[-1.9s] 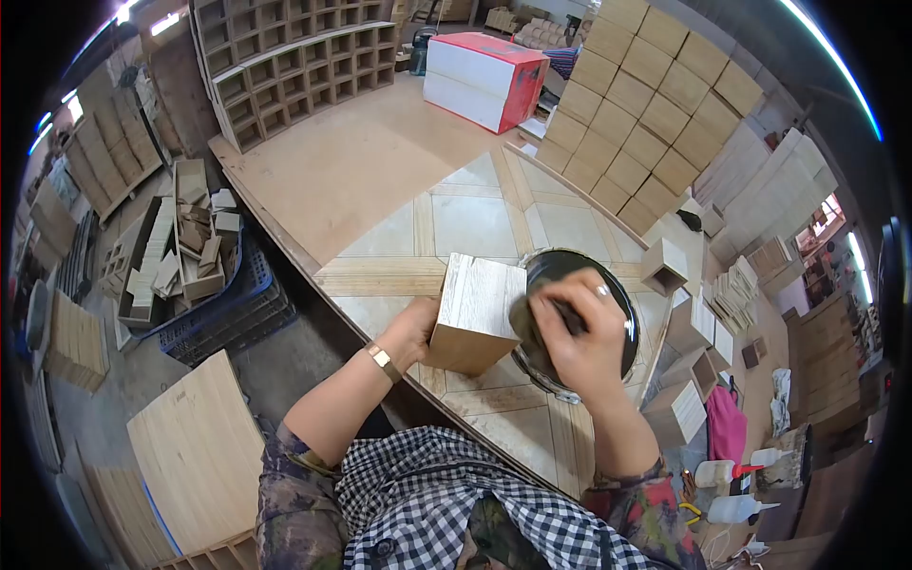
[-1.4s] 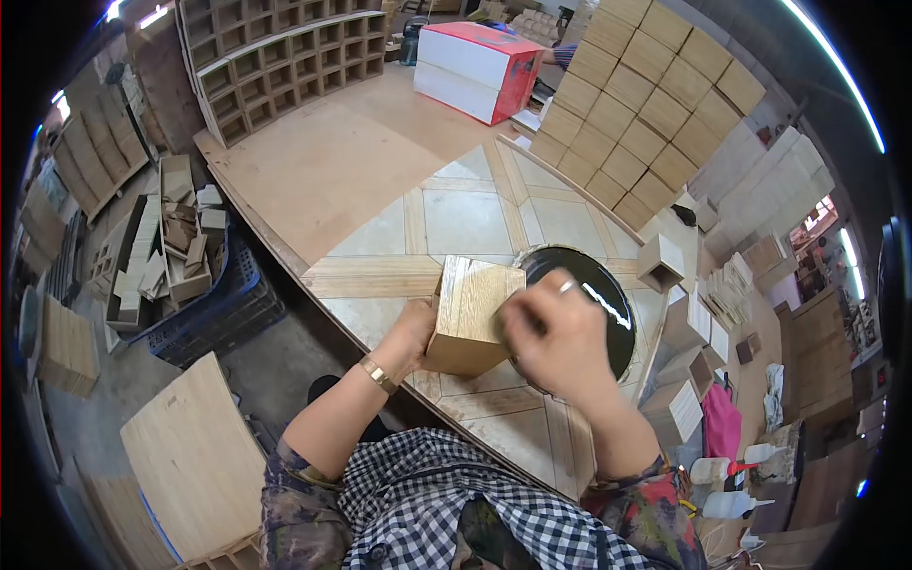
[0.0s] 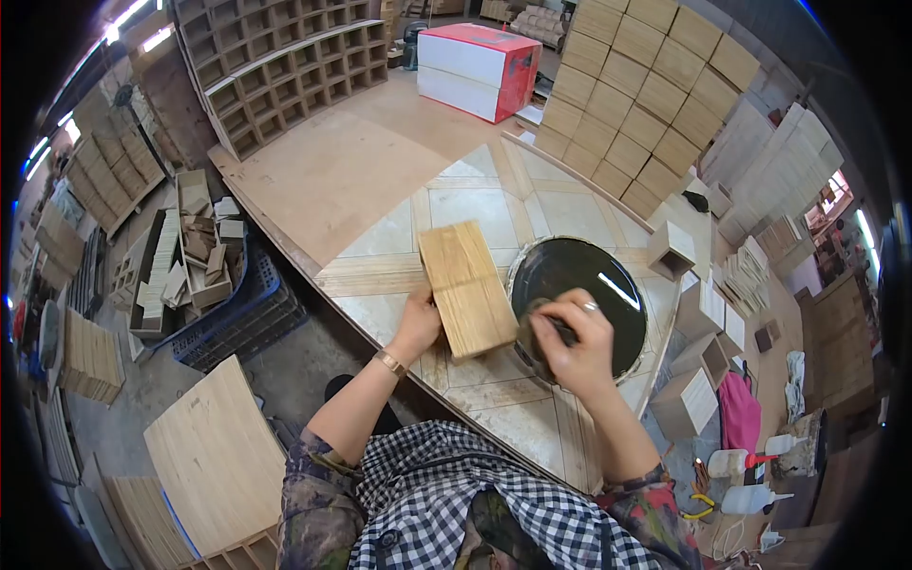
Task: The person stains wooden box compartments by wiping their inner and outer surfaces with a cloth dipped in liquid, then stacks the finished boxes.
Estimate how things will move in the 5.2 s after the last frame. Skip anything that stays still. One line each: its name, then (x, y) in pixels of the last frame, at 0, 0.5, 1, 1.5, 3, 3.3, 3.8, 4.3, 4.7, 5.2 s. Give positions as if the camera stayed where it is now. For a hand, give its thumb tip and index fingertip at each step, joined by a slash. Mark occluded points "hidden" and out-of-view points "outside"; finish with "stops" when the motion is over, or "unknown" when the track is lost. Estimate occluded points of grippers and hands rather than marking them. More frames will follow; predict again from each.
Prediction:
dark olive staining cloth: (542, 328) (520, 399) (503, 437) (504, 437) (511, 430) (514, 431) (568, 406) (483, 282) (484, 324) (484, 388)
small open wooden box: (477, 313) (492, 358) (491, 380) (491, 381) (483, 378) (485, 380) (483, 381) (490, 382) (489, 387) (486, 376)
small open wooden box: (456, 255) (447, 283) (476, 310) (467, 319) (466, 316) (461, 319) (462, 317) (475, 320) (476, 315) (481, 316)
left hand: (454, 299)/(456, 281) (421, 298)/(443, 266) (450, 340)/(457, 309) (461, 402)/(463, 337) (466, 359)/(472, 346) (466, 364)/(469, 349) (465, 361)/(470, 347) (475, 363)/(479, 346) (473, 366)/(481, 347) (479, 363)/(482, 342)
right hand: (537, 319)/(543, 313) (510, 398)/(516, 392) (499, 435)/(504, 425) (496, 432)/(501, 423) (503, 427)/(505, 401) (507, 428)/(508, 402) (546, 405)/(550, 389) (474, 280)/(483, 275) (470, 347)/(478, 339) (475, 413)/(489, 407)

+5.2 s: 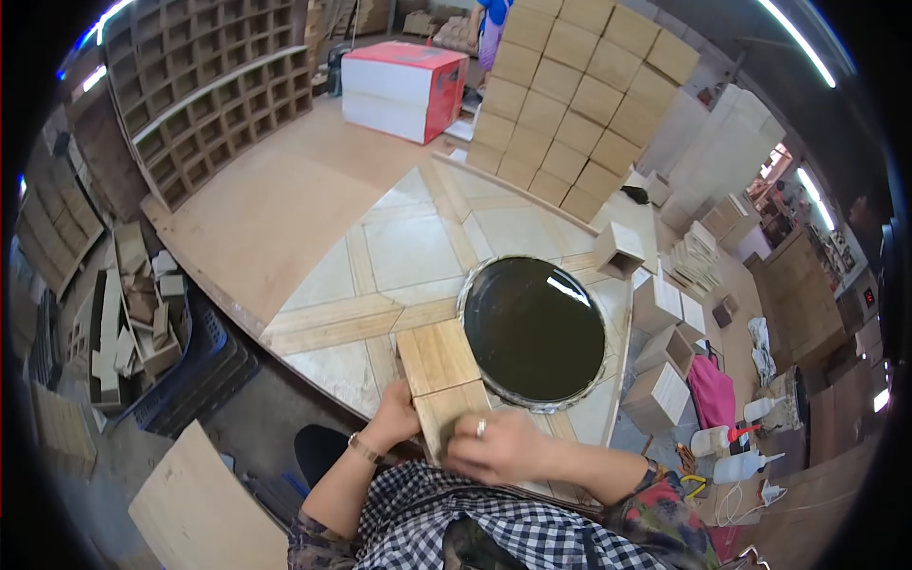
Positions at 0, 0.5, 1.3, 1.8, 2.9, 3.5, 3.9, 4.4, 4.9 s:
dark olive staining cloth: (456, 435) (452, 444) (528, 331) (546, 322) (441, 321) (439, 324) (438, 332) (437, 342) hidden
right hand: (453, 461)/(465, 453) (449, 471)/(454, 462) (523, 318)/(531, 312) (532, 297)/(532, 293) (431, 322)/(438, 314) (428, 324)/(434, 317) (469, 463)/(468, 456) (432, 344)/(434, 333) (518, 444)/(521, 437)

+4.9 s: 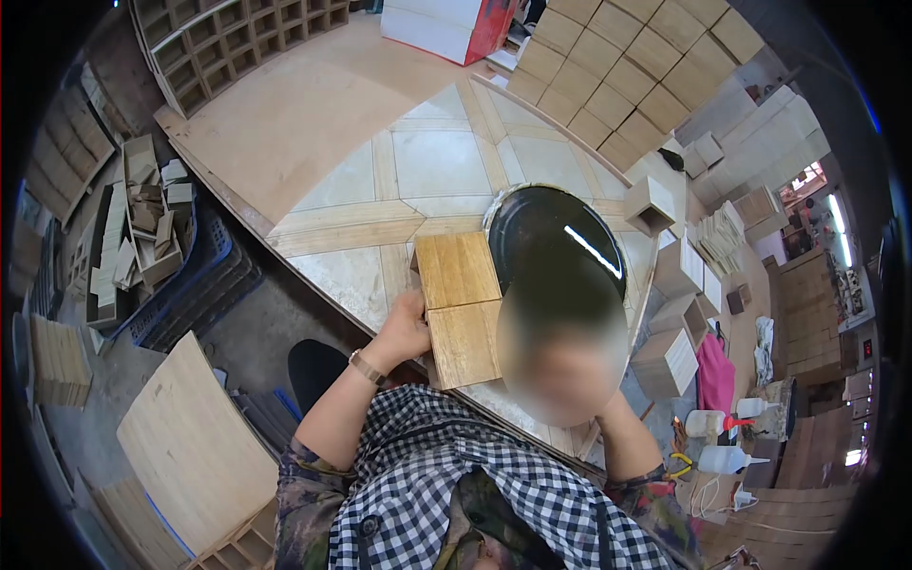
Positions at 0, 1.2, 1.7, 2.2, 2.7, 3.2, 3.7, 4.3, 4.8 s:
dark olive staining cloth: hidden (540, 267) (487, 342) (483, 209) (493, 231) (455, 204) (447, 278) (453, 269) (516, 333)
small open wooden box: (467, 343) (432, 333) (431, 331) (453, 309) (459, 314) (457, 306) (457, 308) (461, 300) (462, 297)
small open wooden box: (457, 271) (437, 248) (437, 252) (449, 233) (442, 238) (436, 234) (437, 230) (443, 223) (450, 226)
left hand: (456, 319)/(456, 302) (442, 302)/(441, 291) (428, 302)/(428, 284) (444, 277)/(443, 257) (451, 283)/(414, 248) (458, 365)/(407, 272) (458, 349)/(412, 270) stops
right hand: (533, 379)/(538, 371) (518, 260)/(524, 252) (468, 348)/(474, 340) (468, 197)/(472, 188) (455, 207)/(455, 207) (440, 182)/(444, 185) (436, 287)/(441, 276) (435, 249)/(442, 242) (510, 344)/(509, 334)

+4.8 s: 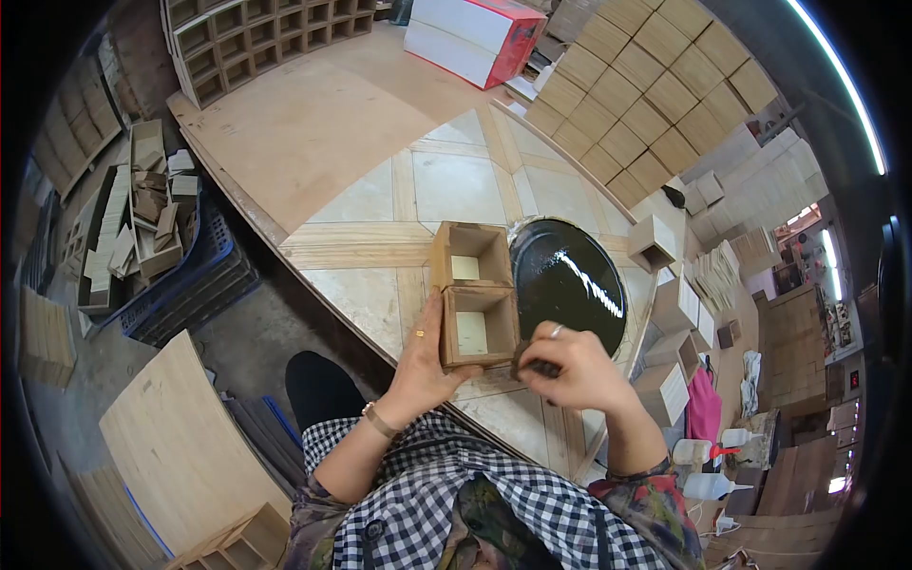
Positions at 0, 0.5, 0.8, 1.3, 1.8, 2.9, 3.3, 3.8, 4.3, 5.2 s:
dark olive staining cloth: (534, 365) (522, 331) (559, 331) (530, 247) (375, 284) (325, 350) (347, 349) (493, 354) (621, 394) (636, 401)
small open wooden box: (480, 326) (475, 329) (482, 330) (471, 359) (214, 542) hidden hidden hidden hidden hidden
small open wooden box: (473, 256) (478, 254) (476, 256) (434, 286) (154, 547) hidden hidden hidden hidden hidden
left hand: (477, 373)/(435, 293) (474, 290)/(482, 266) (475, 298)/(475, 286) (465, 323)/(458, 323) (186, 541)/(182, 546) unknown
right hand: (528, 375)/(527, 366) (506, 333)/(510, 323) (544, 324)/(550, 316) (515, 230)/(515, 229) (357, 274)/(356, 267) (311, 352)/(303, 343) (332, 352)/(326, 343) (489, 361)/(485, 344) (628, 378)/(625, 372) (637, 395)/(634, 389)

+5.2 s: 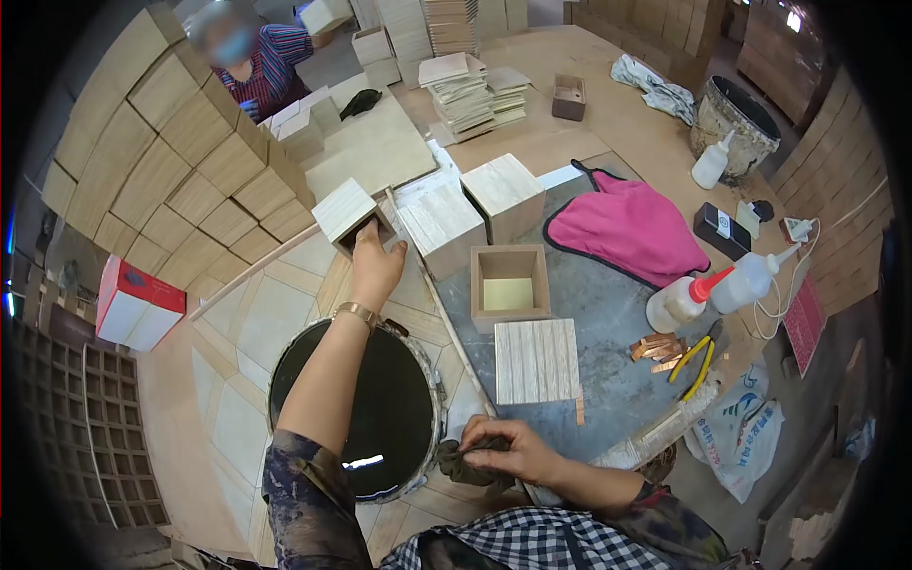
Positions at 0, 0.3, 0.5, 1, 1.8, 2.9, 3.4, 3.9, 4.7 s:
dark olive staining cloth: (475, 462) (483, 450) (483, 452) (605, 422) (523, 464) (301, 545) (303, 555) (309, 560) (258, 538)
small open wooden box: (442, 231) (442, 231) (442, 231) (429, 231) (240, 493) (259, 527) (256, 498) (280, 503) (284, 504)
small open wooden box: (536, 362) (536, 362) (536, 362) (536, 362) (451, 371) (254, 489) (257, 473) (335, 529) (339, 525)
left hand: (402, 243)/(372, 219) (406, 242)/(383, 221) (418, 234)/(412, 221) (442, 254)/(455, 230) (261, 527)/(251, 529) (286, 537)/(268, 528) (282, 497)/(281, 502) (303, 539)/(298, 526) (306, 537)/(301, 529)
right hand: (465, 461)/(460, 452) (478, 439)/(468, 435) (476, 437)/(466, 433) (622, 420)/(588, 367) (534, 446)/(474, 397) (278, 536)/(269, 517) (273, 551)/(268, 522) (304, 559)/(295, 546) (261, 544)/(258, 537)

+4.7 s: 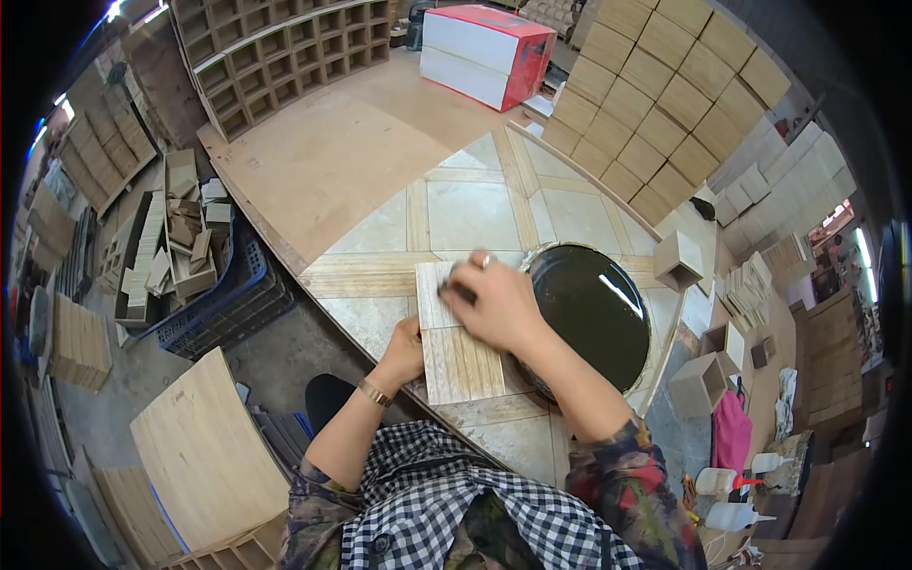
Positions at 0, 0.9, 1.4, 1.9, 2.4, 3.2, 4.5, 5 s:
dark olive staining cloth: (459, 291) (441, 350) (447, 389) (460, 363) (414, 265) (576, 359) (506, 257) (540, 348)
small open wooden box: (463, 362) (462, 367) (465, 361) (461, 363) (466, 362) (468, 328) (477, 299) (476, 297)
left hand: (451, 337)/(452, 328) (453, 342)/(455, 327) (454, 340)/(457, 326) (455, 340)/(458, 327) (452, 340)/(454, 329) (445, 297)/(470, 302) (449, 287)/(468, 289) (449, 285)/(469, 291)
right hand: (449, 295)/(460, 290) (437, 359)/(445, 352) (454, 413)/(461, 405) (457, 372)/(461, 365) (405, 266)/(414, 259) (569, 362)/(580, 355) (496, 240)/(506, 237) (529, 332)/(540, 327)

